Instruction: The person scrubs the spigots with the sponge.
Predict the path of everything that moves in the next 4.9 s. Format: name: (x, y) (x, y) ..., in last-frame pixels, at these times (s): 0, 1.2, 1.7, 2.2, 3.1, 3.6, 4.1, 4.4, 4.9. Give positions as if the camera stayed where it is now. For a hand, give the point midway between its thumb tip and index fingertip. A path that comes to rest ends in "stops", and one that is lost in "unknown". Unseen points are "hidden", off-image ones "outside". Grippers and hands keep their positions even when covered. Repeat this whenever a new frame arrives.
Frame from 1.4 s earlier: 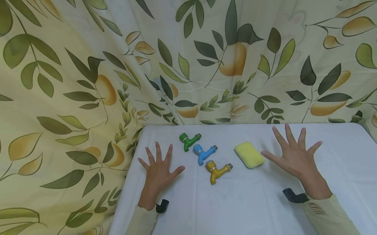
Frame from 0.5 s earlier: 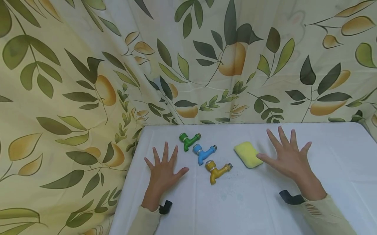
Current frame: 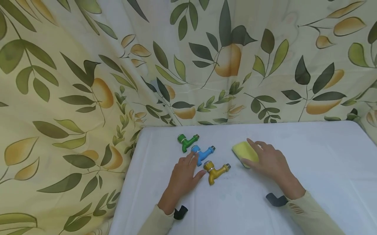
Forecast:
yellow spigot: (215, 172) (215, 169) (216, 160) (217, 169) (217, 170) (216, 165) (220, 175) (221, 177) (223, 174)
yellow sponge: (245, 153) (243, 153) (237, 155) (234, 158) (229, 164) (232, 165) (230, 166) (228, 168) (234, 163)
left hand: (208, 162) (218, 166) (219, 160) (224, 162) (225, 164) (223, 164) (227, 167) (228, 168) (230, 170)
right hand: (252, 149) (248, 151) (240, 156) unknown

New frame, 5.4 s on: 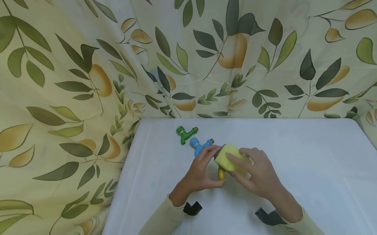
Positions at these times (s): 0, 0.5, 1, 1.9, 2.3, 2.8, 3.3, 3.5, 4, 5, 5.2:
yellow spigot: (221, 171) (222, 176) (220, 169) (221, 170) (220, 168) (215, 161) (216, 165) (214, 163) (221, 162) (221, 168) (224, 164)
yellow sponge: (232, 160) (230, 164) (234, 158) (236, 159) (236, 160) (233, 170) (235, 164) (233, 167) (236, 155) (234, 161) (239, 155)
right hand: (236, 164) (236, 163) (237, 164) (238, 166) (239, 167) (238, 169) (239, 168) (239, 166) (239, 158) stops

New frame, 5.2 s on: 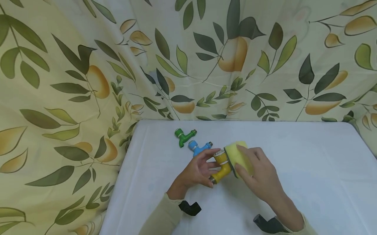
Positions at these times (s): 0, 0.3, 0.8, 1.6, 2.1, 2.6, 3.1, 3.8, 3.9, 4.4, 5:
yellow spigot: (224, 168) (224, 172) (222, 169) (218, 152) (218, 153) (220, 175) (222, 174) (216, 157) (218, 156) (216, 150) (219, 149)
yellow sponge: (239, 159) (237, 161) (235, 161) (227, 170) (228, 174) (232, 166) (234, 161) (232, 164) (237, 157) (237, 157) (232, 162)
left hand: (223, 165) (224, 168) (223, 166) (221, 158) (222, 159) (226, 163) (227, 165) (220, 155) (217, 152) (212, 146) (217, 148)
right hand: (239, 161) (238, 164) (238, 162) (232, 171) (235, 174) (241, 163) (240, 160) (239, 162) (241, 159) (244, 156) (239, 160)

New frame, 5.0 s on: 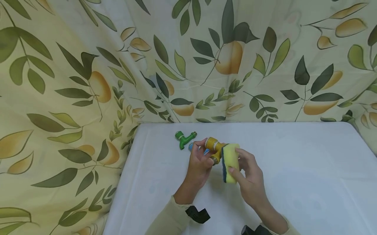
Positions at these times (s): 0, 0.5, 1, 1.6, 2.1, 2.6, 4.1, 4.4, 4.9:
yellow spigot: (217, 149) (218, 147) (216, 150) (216, 152) (214, 150) (212, 150) (219, 167) (219, 169) (220, 177)
yellow sponge: (230, 163) (226, 168) (229, 163) (239, 154) (231, 159) (224, 160) (237, 161) (233, 161) (229, 163)
left hand: (216, 148) (216, 149) (213, 149) (211, 151) (212, 146) (213, 147) (234, 167) stops

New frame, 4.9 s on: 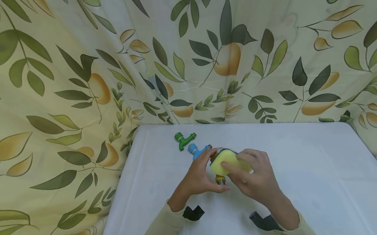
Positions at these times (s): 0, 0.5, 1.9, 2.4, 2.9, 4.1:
yellow spigot: (220, 178) (219, 173) (216, 161) (213, 156) (210, 156) (219, 164)
yellow sponge: (228, 164) (234, 161) (237, 153) (238, 153) (232, 160) (232, 146)
left hand: (233, 168) (234, 169) (226, 158) (222, 155) (220, 152) (237, 175)
right hand: (236, 164) (238, 159) (238, 155) (240, 154) (239, 156) (233, 151)

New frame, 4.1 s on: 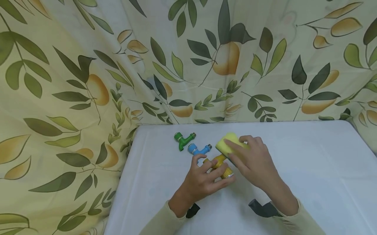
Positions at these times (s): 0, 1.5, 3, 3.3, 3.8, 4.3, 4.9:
yellow spigot: (219, 164) (207, 157) (219, 160) (219, 160) (214, 161) (218, 168) (217, 172)
yellow sponge: (232, 146) hidden (236, 154) (239, 156) (244, 156) (249, 155) (250, 155)
left hand: (237, 175) (215, 149) (227, 162) (225, 161) (218, 157) (222, 161) (222, 165)

